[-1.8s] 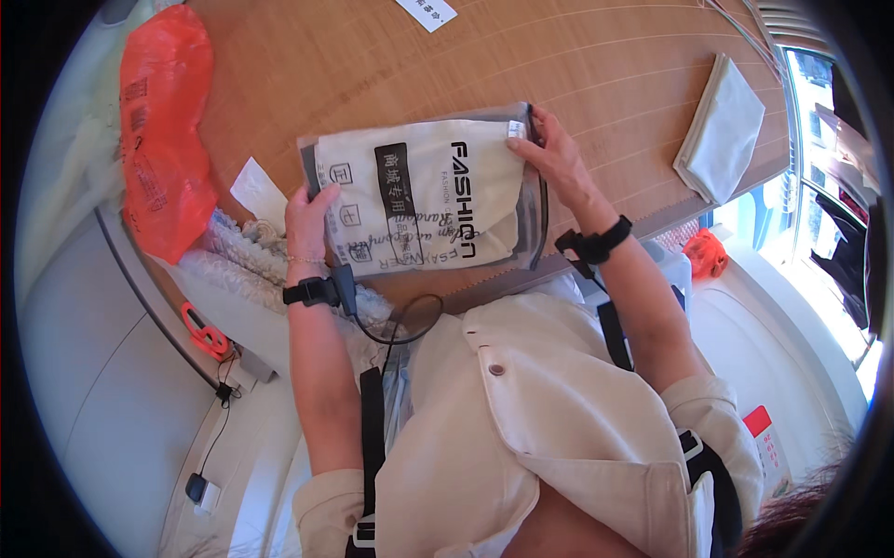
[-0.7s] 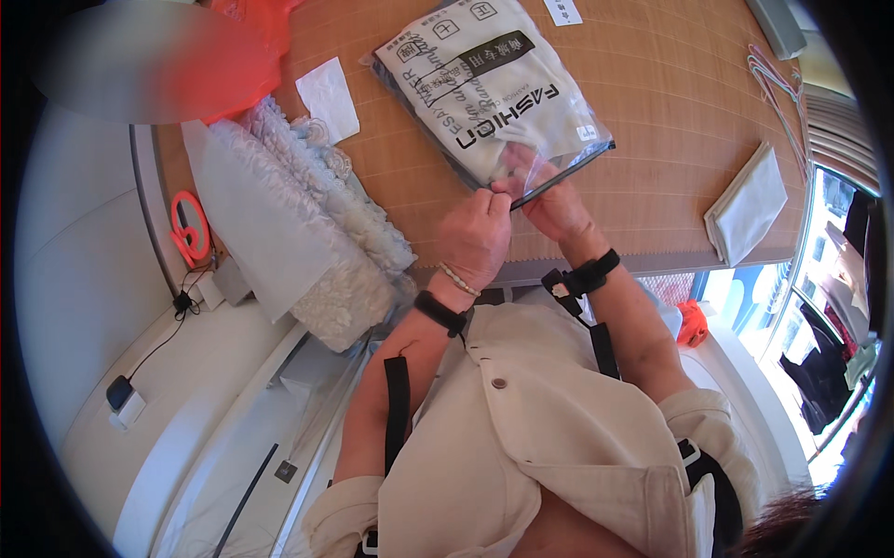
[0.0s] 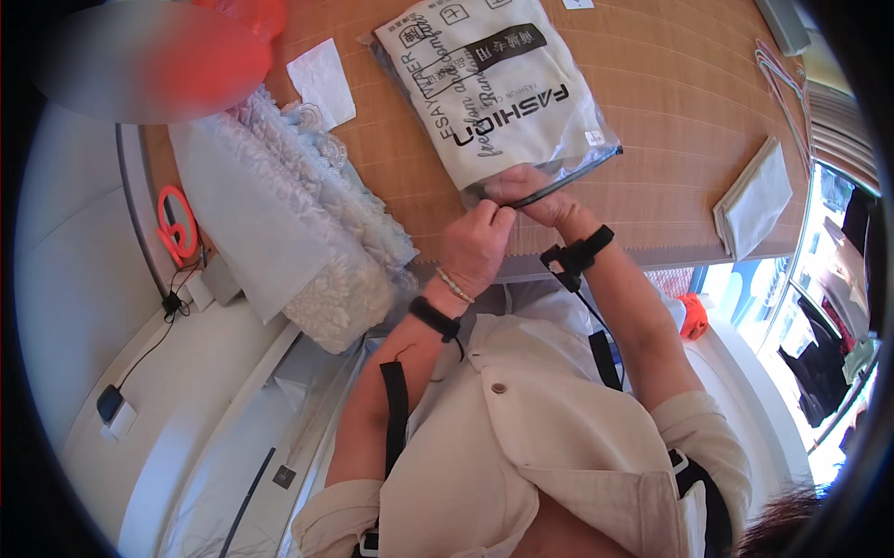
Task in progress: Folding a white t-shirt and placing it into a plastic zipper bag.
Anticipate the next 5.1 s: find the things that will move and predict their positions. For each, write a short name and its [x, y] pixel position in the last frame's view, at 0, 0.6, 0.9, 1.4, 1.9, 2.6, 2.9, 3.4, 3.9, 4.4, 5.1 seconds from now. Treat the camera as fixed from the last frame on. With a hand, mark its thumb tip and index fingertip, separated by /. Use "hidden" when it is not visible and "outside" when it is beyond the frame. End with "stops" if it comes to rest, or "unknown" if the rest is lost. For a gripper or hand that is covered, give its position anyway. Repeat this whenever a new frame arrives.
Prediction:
left hand: [511, 223]/[510, 220] [514, 170]/[498, 115] [517, 171]/[494, 111] [455, 80]/[413, 40] [490, 213]/[468, 190] [473, 207]/[458, 202] [480, 212]/[472, 208] [476, 217]/[472, 213] [415, 157]/[429, 155] [445, 155]/[447, 155] [455, 156]/[461, 162]
right hand: [493, 191]/[479, 191] [525, 113]/[521, 66] [536, 109]/[533, 59] [515, 59]/[510, 16] [607, 158]/[607, 115] [605, 144]/[609, 133] [610, 146]/[616, 143] [509, 199]/[495, 179] [481, 196]/[466, 197] [474, 216]/[468, 207] [504, 192]/[497, 201]

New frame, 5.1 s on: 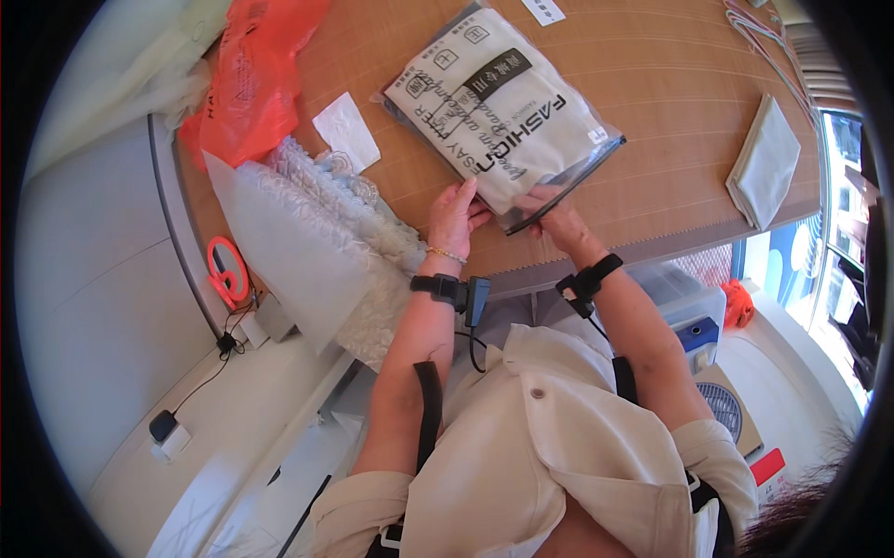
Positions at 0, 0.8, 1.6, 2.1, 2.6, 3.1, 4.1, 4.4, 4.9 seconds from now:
FASHION-printed zipper bag with white t-shirt: [499, 114] [498, 113] [499, 115] [501, 113] [496, 117] [490, 113] [409, 39] [445, 94] [412, 22]
left hand: [474, 180]/[482, 185] [390, 95]/[396, 101] [399, 107]/[404, 99] [426, 136]/[394, 123] [533, 233]/[515, 229] [524, 224]/[503, 234] [198, 158]/[207, 203] [226, 193]/[225, 254] [313, 137]/[310, 152]
right hand: [524, 206]/[519, 215] [524, 205]/[534, 228] [551, 207]/[547, 213] [630, 166]/[623, 156] [617, 139]/[607, 111] [611, 133]/[609, 120] outside outside outside

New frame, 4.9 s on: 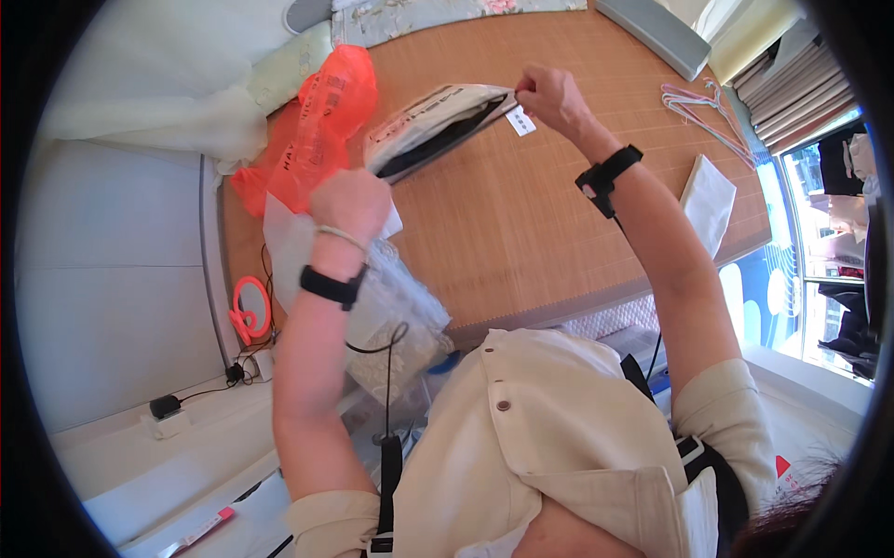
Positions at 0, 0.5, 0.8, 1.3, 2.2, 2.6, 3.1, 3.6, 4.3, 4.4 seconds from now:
FASHION-printed zipper bag with white t-shirt: [436, 130] [488, 200] [498, 208] [495, 204] [498, 211] [504, 208] [500, 209] [500, 205] stops
left hand: [377, 187]/[370, 198] [501, 287]/[494, 295] [526, 306]/[516, 305] [514, 267]/[510, 227] [486, 204]/[465, 172] [492, 225]/[491, 189] [569, 204]/[573, 195] [574, 205]/[567, 204] [574, 197]/[568, 199] [574, 194]/[569, 196]
right hand: [526, 94]/[526, 95] [581, 208]/[579, 205] [596, 207]/[596, 201] [520, 221]/[520, 188] unknown

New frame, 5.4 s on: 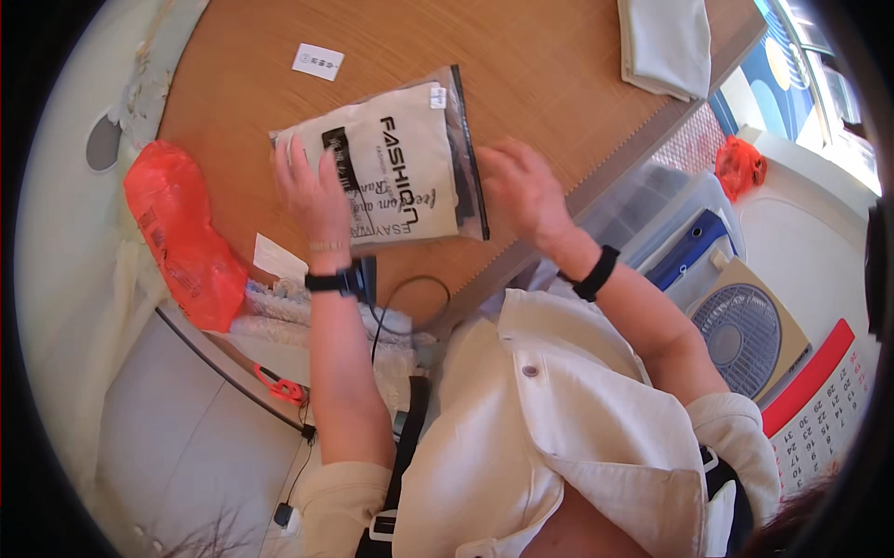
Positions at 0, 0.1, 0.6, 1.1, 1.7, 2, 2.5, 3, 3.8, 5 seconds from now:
FASHION-printed zipper bag with white t-shirt: [387, 163] [360, 173] [370, 174] [378, 170] [362, 190] [337, 193] [353, 200] [360, 200] [342, 255] [377, 232]
left hand: [332, 152]/[303, 134] [323, 196]/[288, 186] [344, 190]/[303, 186] [316, 208]/[321, 202] [333, 244]/[342, 240] [344, 251]/[353, 243] [418, 271]/[427, 266] [306, 206]/[310, 208] [334, 314]/[318, 286] [343, 259]/[334, 244]
right hand: [489, 182]/[487, 159] [420, 217]/[403, 177] [419, 233]/[383, 198] [469, 143]/[485, 131] [557, 162]/[557, 156] [568, 196]/[567, 188] [456, 217]/[462, 205] [406, 181]/[423, 175] [434, 232]/[420, 202] [416, 172]/[410, 157]

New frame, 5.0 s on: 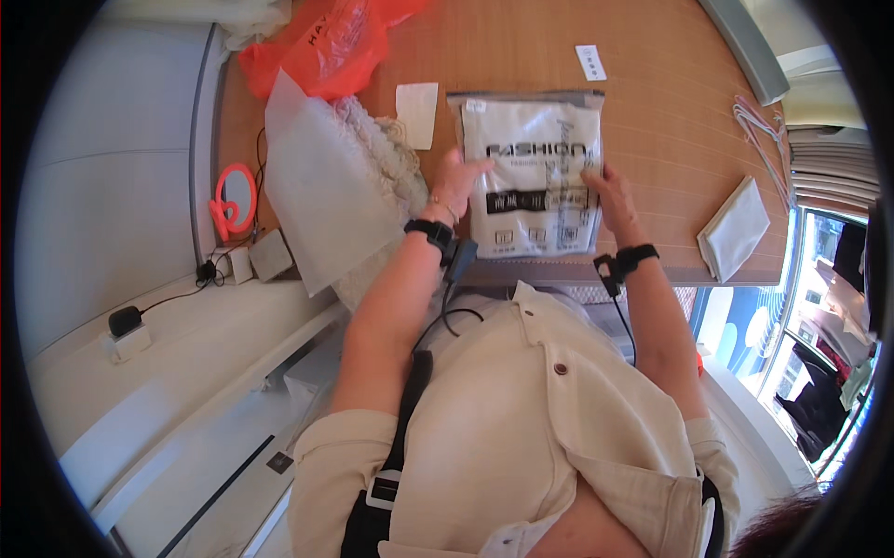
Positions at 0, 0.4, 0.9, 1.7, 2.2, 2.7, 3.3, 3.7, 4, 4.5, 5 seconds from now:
FASHION-printed zipper bag with white t-shirt: [531, 174] [515, 144] stops
frosted translucent plastic bag: [328, 188] [328, 188] [318, 189] [573, 67] [637, 158] [643, 171] [623, 167] [626, 165] [624, 164] [632, 165] [651, 170]
left hand: [495, 161]/[491, 147] [434, 203]/[411, 168] [380, 239]/[374, 220] [605, 201]/[627, 192] [642, 244]/[649, 240] [636, 241]/[645, 216] [598, 205]/[614, 172] [574, 234]/[597, 212] [565, 240]/[589, 213] [589, 243]/[602, 222] [633, 257]/[633, 245]
right hand: [591, 174]/[587, 165] [590, 201]/[595, 181] [601, 227]/[601, 216] [608, 258]/[602, 248] [666, 259]/[645, 253] [680, 260]/[667, 253] [670, 268]/[666, 264] [655, 279]/[650, 274] [638, 266]/[632, 261] [634, 256]/[630, 257] [652, 248]/[644, 252]

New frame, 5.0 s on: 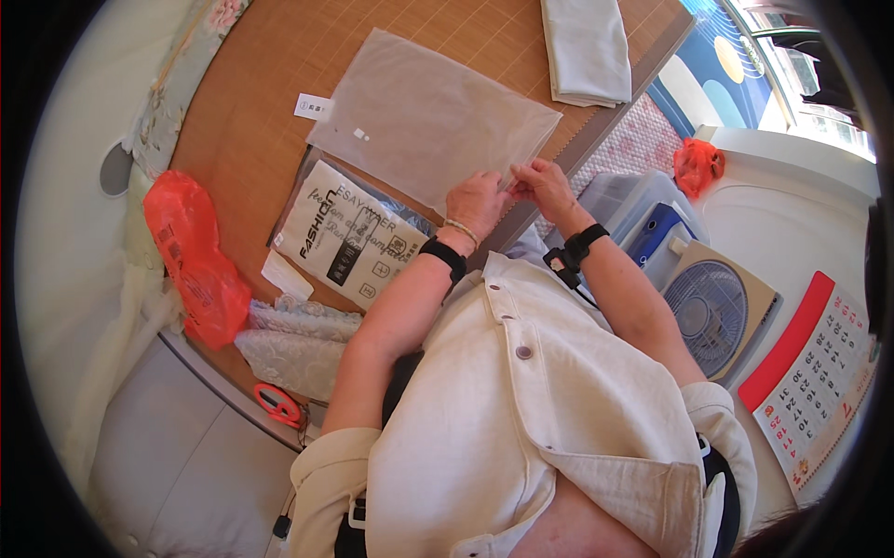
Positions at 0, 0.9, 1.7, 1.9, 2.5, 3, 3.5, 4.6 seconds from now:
frosted translucent plastic bag: [433, 123] [456, 120] [478, 135] [477, 143] [478, 147] [490, 147] [486, 150] [440, 97]
left hand: [509, 195]/[500, 184] [539, 181]/[536, 180] [476, 169]/[472, 165] [387, 163]/[385, 167] [399, 168]/[403, 172] [403, 166]/[405, 169] [400, 165]/[401, 167] [342, 93]/[324, 94]
right hand: [518, 166]/[519, 175] [519, 174]/[509, 164] [521, 179]/[511, 168] [514, 174]/[504, 164] [504, 171]/[493, 160] [492, 163]/[480, 151] [495, 166]/[483, 153] [546, 204]/[530, 186]

